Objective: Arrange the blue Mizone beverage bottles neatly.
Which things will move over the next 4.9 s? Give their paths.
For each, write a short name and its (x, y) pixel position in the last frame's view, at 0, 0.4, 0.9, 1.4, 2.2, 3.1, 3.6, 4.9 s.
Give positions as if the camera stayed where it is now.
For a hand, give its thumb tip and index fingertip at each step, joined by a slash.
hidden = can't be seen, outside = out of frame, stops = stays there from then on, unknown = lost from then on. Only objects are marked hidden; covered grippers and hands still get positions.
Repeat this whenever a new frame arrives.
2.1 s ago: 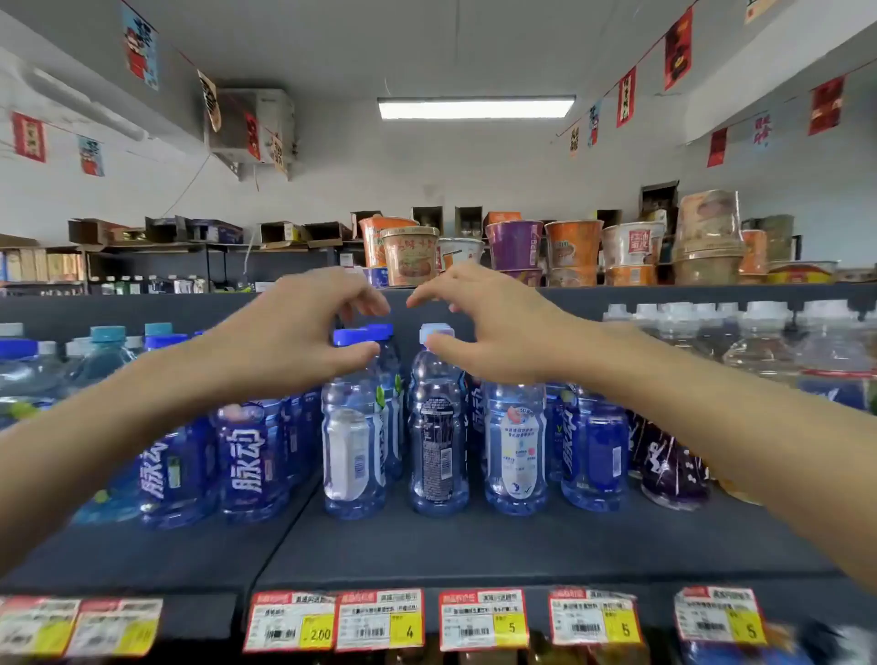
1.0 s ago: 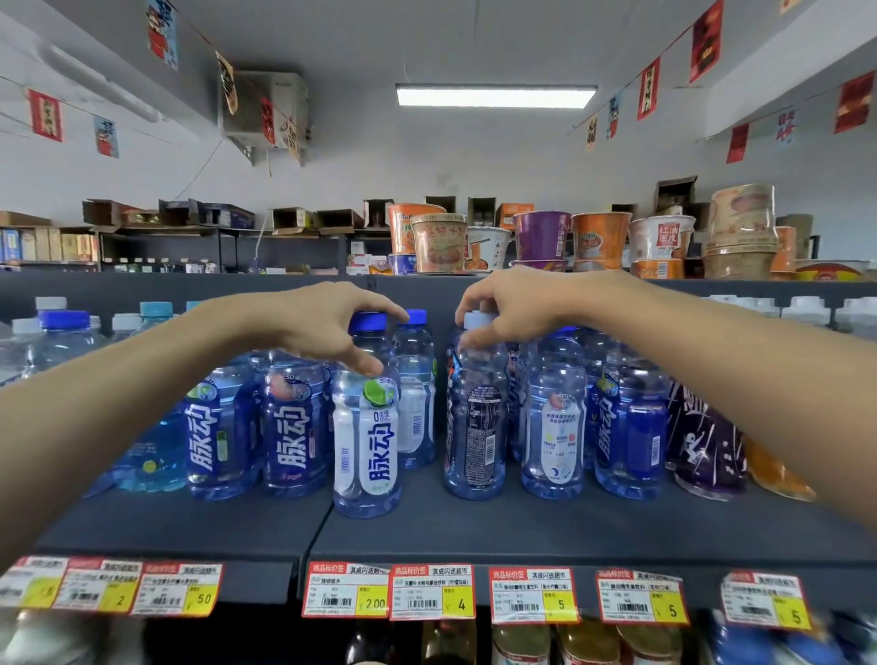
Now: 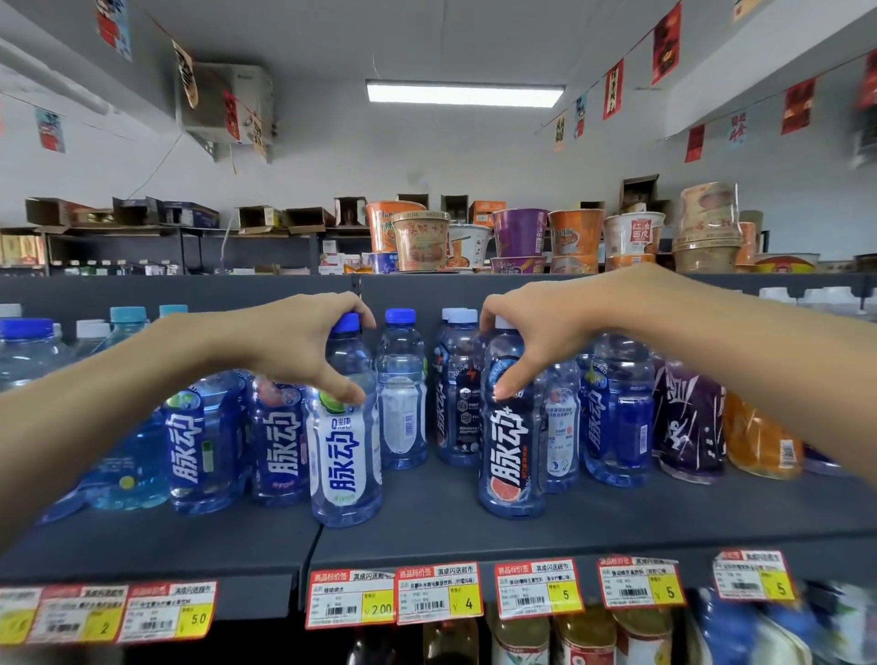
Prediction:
lime Mizone bottle with white label: (344, 426) (342, 431) (342, 431) (342, 431) (342, 431) (342, 431) (342, 423) (404, 417)
electrolyte Mizone bottle with dark label: (513, 422) (515, 422) (515, 422) (515, 422) (515, 422) (515, 422) (513, 420) (473, 411)
electrolyte Mizone bottle with dark label: (462, 394) (462, 394) (461, 391) (461, 392) (458, 395) (460, 392) (444, 348) (444, 348)
left hand: (362, 399)/(375, 326) (419, 323)/(408, 318) (419, 330)/(407, 314) (385, 325)/(404, 314) (404, 333)/(413, 319) (415, 356)/(414, 316) (398, 310)/(372, 335) (423, 434)/(406, 307)
right hand: (496, 395)/(486, 332) (439, 316)/(457, 315) (445, 316)/(454, 313) (452, 314)/(453, 313) (453, 324)/(445, 316) (456, 333)/(443, 311) (460, 309)/(477, 335) (465, 433)/(462, 306)

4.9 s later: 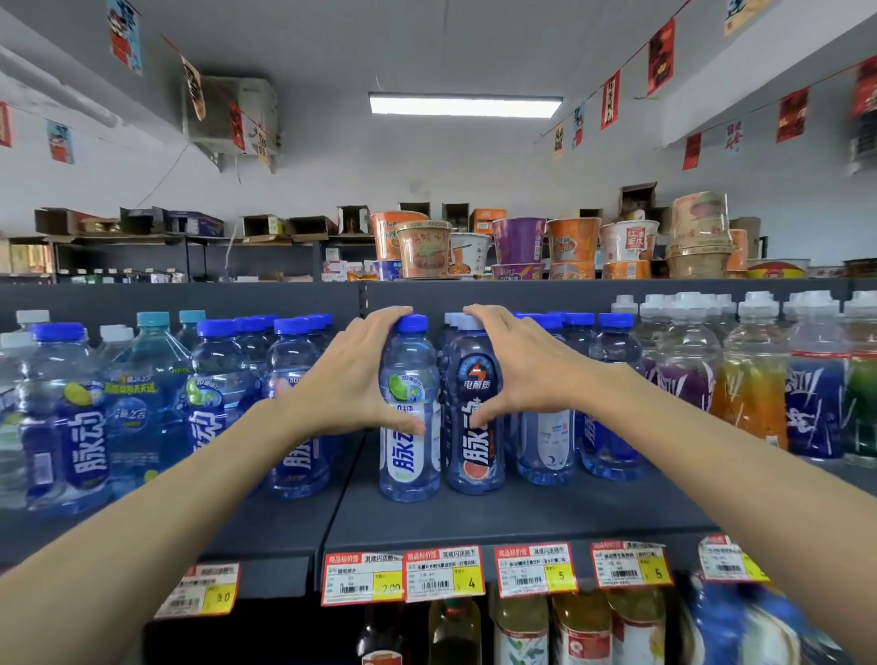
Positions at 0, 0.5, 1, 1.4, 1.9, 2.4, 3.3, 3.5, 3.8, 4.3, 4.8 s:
lime Mizone bottle with white label: (410, 414) (414, 410) (413, 415) (413, 415) (413, 415) (413, 414) (412, 430) (409, 434) (413, 431) (411, 426) (405, 425)
electrolyte Mizone bottle with dark label: (474, 409) (471, 407) (480, 414) (480, 414) (480, 414) (477, 406) (487, 424) (487, 428) (486, 426) stops
left hand: (428, 429)/(411, 311) (435, 427)/(413, 311) (554, 384)/(547, 291) (582, 394)/(562, 301) (494, 388)/(450, 322) (451, 409)/(440, 316) (449, 413)/(440, 311) (445, 416)/(434, 310) (439, 462)/(434, 310) (445, 456)/(397, 303) (429, 543)/(396, 415)
right hand: (467, 428)/(464, 310) (464, 424)/(463, 309) (576, 350)/(566, 303) (595, 359)/(590, 304) (491, 381)/(487, 307) (461, 405)/(461, 314) (471, 413)/(465, 317) (470, 417)/(465, 317) (472, 430)/(464, 312) (466, 447)/(484, 307) (475, 543)/(496, 402)

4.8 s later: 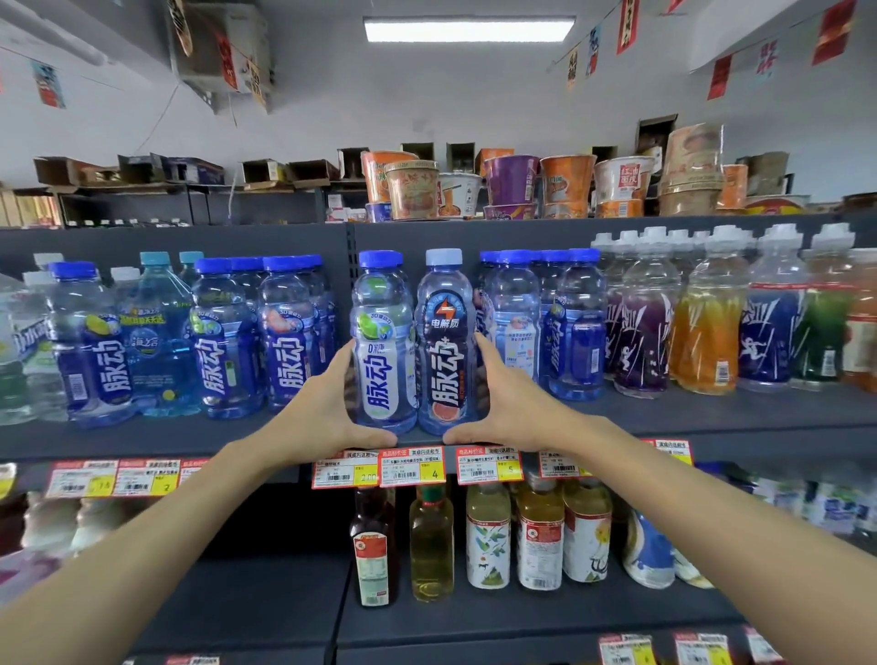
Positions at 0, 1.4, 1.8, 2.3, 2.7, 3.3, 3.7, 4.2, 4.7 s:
electrolyte Mizone bottle with dark label: (447, 347) (450, 348) (476, 344) stops
peach Mizone bottle with white label: (514, 326) (514, 326) (514, 326) (514, 326) (526, 331) (539, 336) (544, 335) (557, 337) (549, 339)
blue Mizone bottle with yellow fruit label: (578, 329) (578, 329) (578, 329) (578, 329) (580, 332) (598, 337) stops
left hand: (400, 442)/(376, 341) (401, 435)/(374, 355) (411, 428)/(344, 318) (562, 353)/(565, 265) (552, 341)/(518, 257) (557, 343)/(528, 242) (572, 330)/(538, 245) (582, 355)/(560, 237) (578, 356)/(571, 244)
right hand: (438, 442)/(465, 329) (444, 433)/(464, 334) (449, 433)/(468, 334) (581, 325)/(585, 282) (567, 319)/(591, 242) (591, 330)/(593, 245) (589, 324)/(598, 245) (603, 346)/(603, 239) (598, 348)/(605, 237)

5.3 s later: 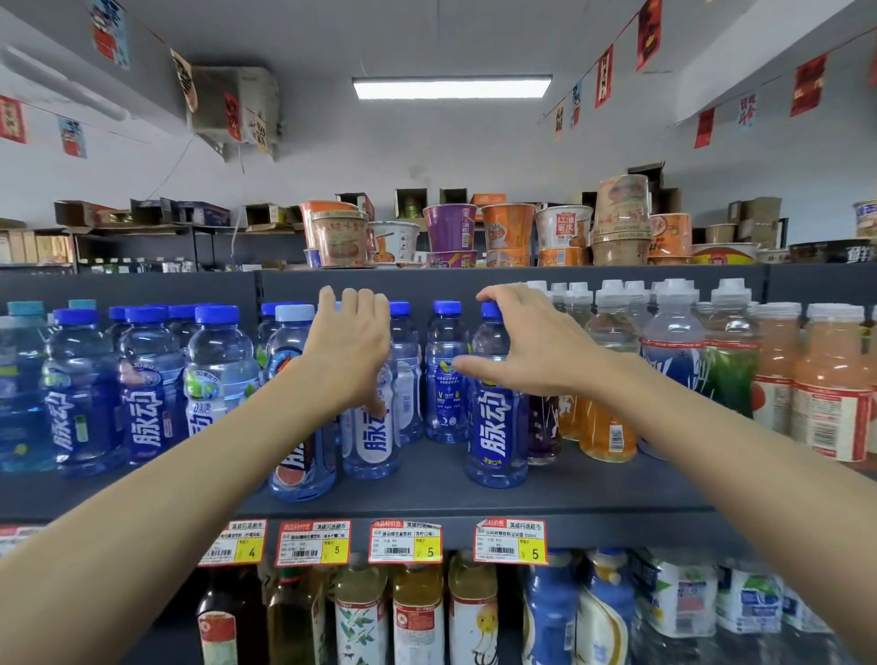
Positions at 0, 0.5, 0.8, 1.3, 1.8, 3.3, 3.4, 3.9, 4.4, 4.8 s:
left hand: (388, 408)/(370, 311) (438, 353)/(415, 284) (430, 336)/(405, 314) (415, 314)/(402, 305) (407, 316)/(428, 313) (409, 349)/(394, 316) (409, 349)/(394, 316) (408, 354)/(396, 319) (401, 335)/(390, 317) (386, 323)/(404, 312)
right hand: (455, 363)/(480, 295) (440, 320)/(431, 296) (450, 304)/(443, 299) (439, 311)/(443, 309) (449, 310)/(452, 307) (445, 345)/(436, 306) (445, 345)/(436, 306) (446, 347)/(438, 307) (457, 317)/(475, 309) (465, 294)/(475, 323)

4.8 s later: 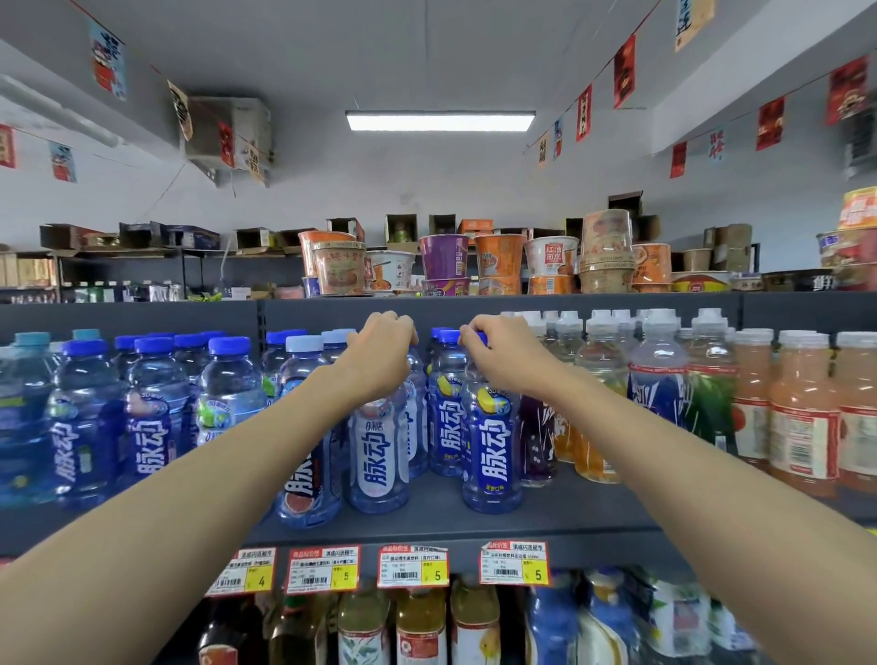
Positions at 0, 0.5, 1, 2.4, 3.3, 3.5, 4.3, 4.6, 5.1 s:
peach Mizone bottle with white label: (378, 428) (399, 436) (397, 436) (400, 434) (401, 433) (401, 435) (402, 432) (411, 428) (411, 428)
blue Mizone bottle with yellow fruit label: (491, 425) (477, 430) (479, 427) (470, 432) stops
left hand: (389, 352)/(407, 341) (418, 348)/(428, 321) (421, 459)/(372, 379) (414, 528)/(371, 415) (419, 529)/(374, 418) (419, 527)/(372, 417) (413, 522)/(373, 416) (418, 524)/(364, 414) (561, 460)/(568, 396)
right hand: (465, 324)/(474, 352) (454, 335)/(460, 327) (456, 473)/(501, 369) (457, 529)/(490, 405) (461, 525)/(493, 409) (460, 523)/(492, 408) (460, 524)/(495, 408) (462, 525)/(501, 410) (597, 440)/(601, 402)

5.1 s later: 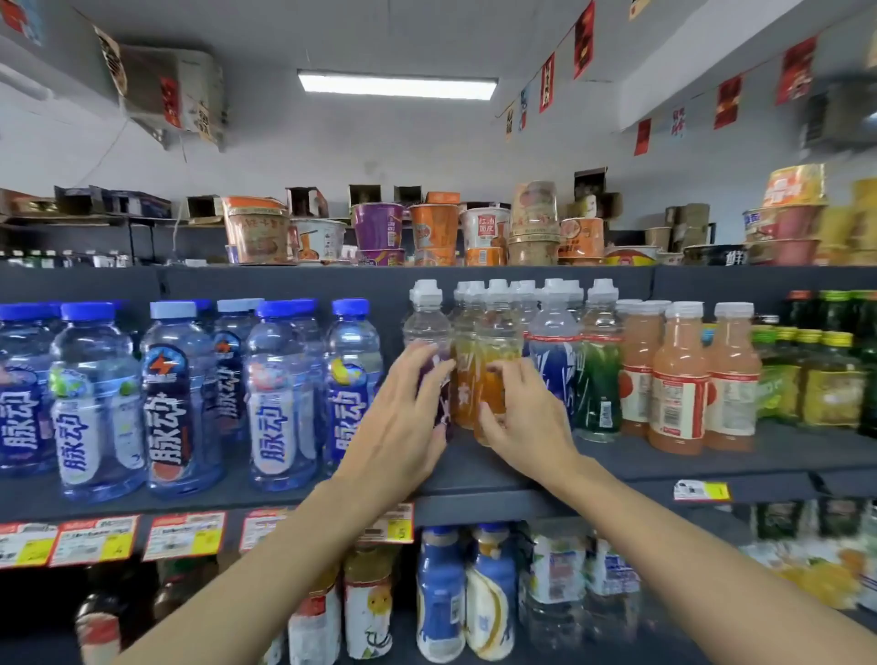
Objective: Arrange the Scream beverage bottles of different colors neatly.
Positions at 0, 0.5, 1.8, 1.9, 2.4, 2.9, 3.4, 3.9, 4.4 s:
purple Scream bottle: (429, 359) (429, 373) (447, 387) (446, 387) (440, 387) (419, 388) (407, 386) stops
orange Scream bottle: (496, 363) (499, 372) (528, 380) (530, 379) (533, 380) (592, 381) (593, 381) (600, 386) (600, 386)
left hand: (435, 424)/(442, 362) (459, 368)/(439, 286) (488, 364)/(461, 270) (484, 366)/(461, 271) (475, 372)/(464, 275) (452, 376)/(428, 276) (438, 372)/(420, 272) (473, 267)/(451, 267) (450, 279)/(435, 278)
right hand: (481, 405)/(488, 369) (476, 349)/(495, 285) (502, 350)/(520, 268) (512, 350)/(523, 270) (509, 355)/(523, 272) (575, 357)/(577, 271) (533, 317)/(543, 254) (480, 305)/(471, 266) (479, 302)/(469, 274)

